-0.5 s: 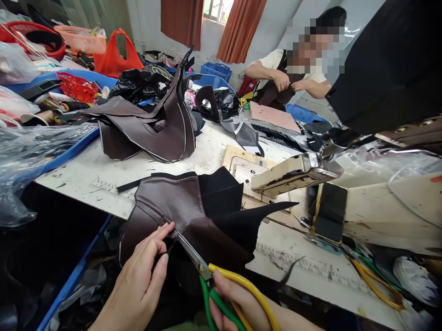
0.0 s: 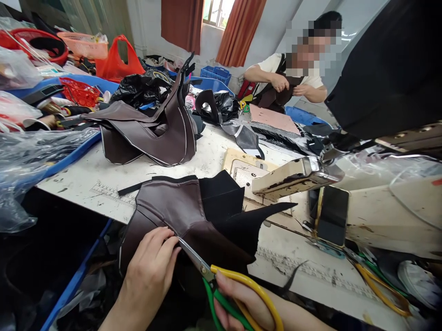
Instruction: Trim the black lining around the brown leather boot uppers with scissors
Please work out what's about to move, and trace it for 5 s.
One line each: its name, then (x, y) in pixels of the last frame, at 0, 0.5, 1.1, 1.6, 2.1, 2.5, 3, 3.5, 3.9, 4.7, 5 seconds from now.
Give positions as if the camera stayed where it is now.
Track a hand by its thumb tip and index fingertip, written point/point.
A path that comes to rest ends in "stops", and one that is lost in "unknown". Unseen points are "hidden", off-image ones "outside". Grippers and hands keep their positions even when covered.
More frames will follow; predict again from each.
scissors with yellow and green handles: (209, 273) (206, 268) (200, 265) (197, 261) (186, 255) (180, 252) (174, 244) (185, 255) (182, 241) (172, 203) (193, 191)
brown leather boot upper with black lining: (196, 223) (195, 222) (191, 221) (187, 221) (182, 220) (180, 218) (180, 220) (192, 223) (193, 214) (175, 190) (172, 200)
thin dark trimmed strip: hidden hidden (166, 261) (165, 263) (156, 268) (150, 266) (142, 238) (151, 243) (156, 235) (154, 242) hidden
left hand: (175, 245)/(181, 238) (173, 249)/(175, 234) (159, 245)/(173, 242) (159, 246)/(171, 244) (156, 251)/(167, 248) (155, 247)/(166, 247) (142, 235)/(146, 235) (144, 238)/(154, 235) (150, 230)/(160, 223) (152, 237)/(162, 234) (77, 323)/(106, 274)
right hand: (215, 267)/(224, 327) (212, 259)/(222, 318) (207, 258)/(217, 314) (203, 255)/(212, 306) (194, 247)/(196, 300) (188, 245)/(187, 295) (177, 237)/(175, 283) (192, 250)/(194, 299) (185, 237)/(185, 278) (175, 194)/(179, 230) (200, 183)/(192, 218)

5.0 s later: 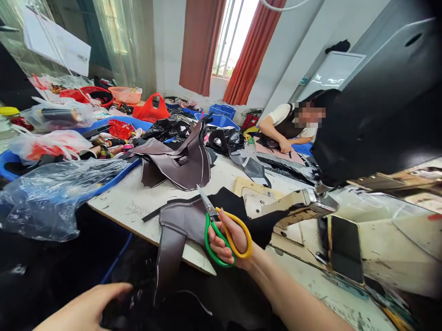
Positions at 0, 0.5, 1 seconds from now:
scissors with yellow and green handles: (213, 213) (220, 249) (222, 250)
brown leather boot upper with black lining: (197, 221) (206, 226) (226, 241)
left hand: outside/(130, 291) (182, 242)/(180, 227) (204, 269)/(193, 241)
right hand: (219, 207)/(214, 237) (219, 270)/(227, 263) (244, 266)/(238, 257)

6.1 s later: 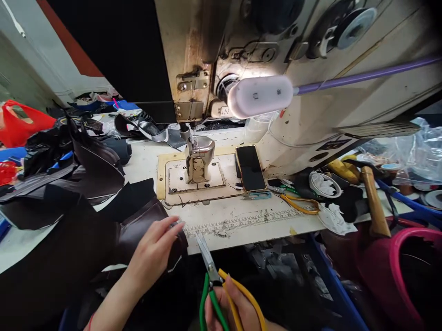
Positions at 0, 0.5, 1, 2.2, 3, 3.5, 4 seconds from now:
scissors with yellow and green handles: (214, 276) (207, 297) (201, 289) (199, 281) (193, 291) (193, 296) (181, 279)
brown leather boot upper with black lining: (107, 237) (116, 238) (115, 239) (121, 239) (125, 234) (123, 235) (122, 237)
left hand: (167, 237)/(177, 225) (180, 236)/(188, 238) (178, 238)/(185, 240) (185, 286)/(184, 299) (174, 249)/(174, 257) stops
right hand: (226, 272)/(208, 327) (223, 279)/outside (214, 281)/outside (211, 268)/outside (200, 287)/outside (202, 280)/outside (191, 276)/(162, 308)

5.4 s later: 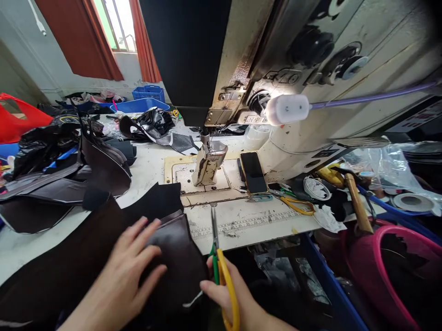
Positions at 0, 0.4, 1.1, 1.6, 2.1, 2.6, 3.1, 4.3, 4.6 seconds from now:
scissors with yellow and green handles: (216, 252) (246, 247) (249, 258) (246, 216) (241, 210) (234, 211) (228, 215) (209, 230) (208, 230)
brown leather boot upper with black lining: (135, 246) (170, 261) (182, 264) (183, 259) (181, 257) (183, 255) (183, 250) (174, 246) (173, 247)
left hand: (158, 267)/(160, 260) (174, 241)/(168, 249) (212, 227)/(215, 222) (209, 223)/(211, 227) (206, 220)/(209, 225) (207, 217)/(209, 223) (206, 216)/(207, 220) (199, 205)/(199, 210) (199, 203)/(197, 208)
right hand: (203, 283)/(209, 269) (232, 274)/(238, 266) (241, 286)/(245, 276) (265, 211)/(262, 211) (257, 202)/(254, 201) (251, 206)/(247, 204) (240, 213)/(237, 210) (227, 224)/(222, 225) (226, 224)/(222, 224)

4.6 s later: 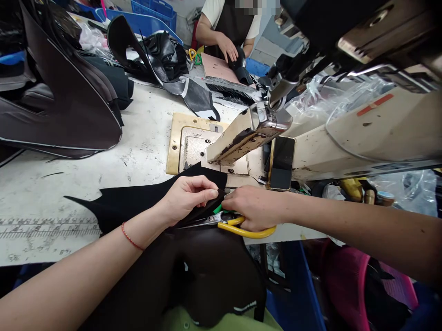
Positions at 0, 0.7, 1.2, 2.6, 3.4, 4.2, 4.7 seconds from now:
scissors with yellow and green handles: (217, 220) (217, 214) (211, 208) (206, 212) (205, 218) (186, 218) (168, 225)
brown leather boot upper with black lining: (178, 245) (178, 252) (178, 244) (165, 246) (151, 253) (150, 258) (136, 270)
thin dark trimmed strip: (214, 200) (204, 186) (184, 188) (168, 222) (136, 227) (132, 231) (102, 232)
left hand: (223, 193)/(216, 197) (209, 177)/(204, 182) (191, 166)/(190, 172) (159, 235)/(165, 223) (150, 224)/(148, 231) (153, 226)/(154, 231) (142, 218)/(143, 225)
right hand: (242, 220)/(236, 217) (240, 213)/(232, 209) (233, 203)/(226, 201) (240, 203)/(231, 205) (227, 218)/(224, 214) (208, 213)/(203, 209) (191, 222)/(184, 214)

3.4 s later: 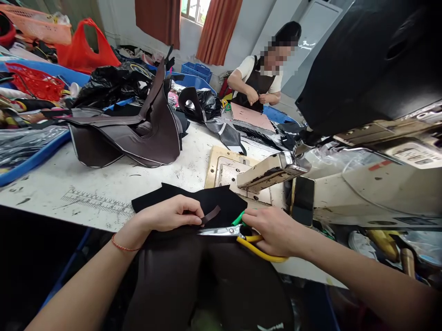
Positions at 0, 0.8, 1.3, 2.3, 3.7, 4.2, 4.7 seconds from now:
scissors with yellow and green handles: (236, 232) (220, 228) (206, 230) (192, 218) (204, 219) (178, 226) (208, 221)
brown leather boot upper with black lining: (202, 245) (202, 247) (197, 250) (185, 244) (196, 242) hidden hidden
thin dark trimmed strip: (211, 215) (211, 216) (204, 210) (175, 194) stops
left hand: (202, 222)/(199, 228) (207, 223)/(203, 229) (204, 214)/(200, 221) (151, 231)/(160, 220) (153, 243)/(150, 229) unknown
right hand: (256, 235)/(253, 232) (241, 227)/(236, 223) (226, 231)/(219, 224) (212, 222)/(208, 217) (221, 217)/(219, 216) (198, 224)/(194, 217) (224, 224)/(222, 216)

